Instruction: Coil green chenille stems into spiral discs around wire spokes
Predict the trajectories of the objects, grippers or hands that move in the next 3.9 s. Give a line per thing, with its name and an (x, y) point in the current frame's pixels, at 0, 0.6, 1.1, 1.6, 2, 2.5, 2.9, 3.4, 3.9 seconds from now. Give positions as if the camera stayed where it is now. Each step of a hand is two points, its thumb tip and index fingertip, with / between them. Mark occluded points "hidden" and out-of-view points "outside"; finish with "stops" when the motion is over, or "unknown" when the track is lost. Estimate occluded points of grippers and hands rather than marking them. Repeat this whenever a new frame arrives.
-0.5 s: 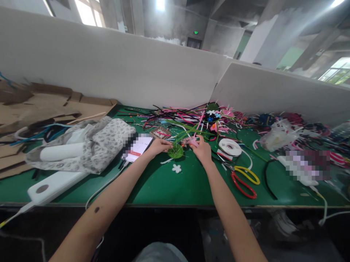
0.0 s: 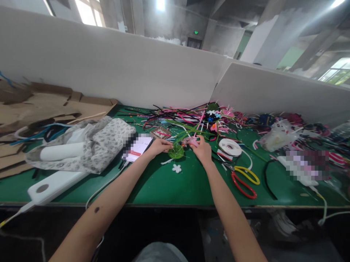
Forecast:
right hand: (192, 145)/(197, 137) (191, 145)/(197, 137) (195, 139)/(194, 133) (184, 146)/(182, 144) (184, 147)/(182, 150) (184, 147)/(183, 151) (184, 148)/(182, 152) (182, 150)/(182, 152) (180, 149)/(180, 150)

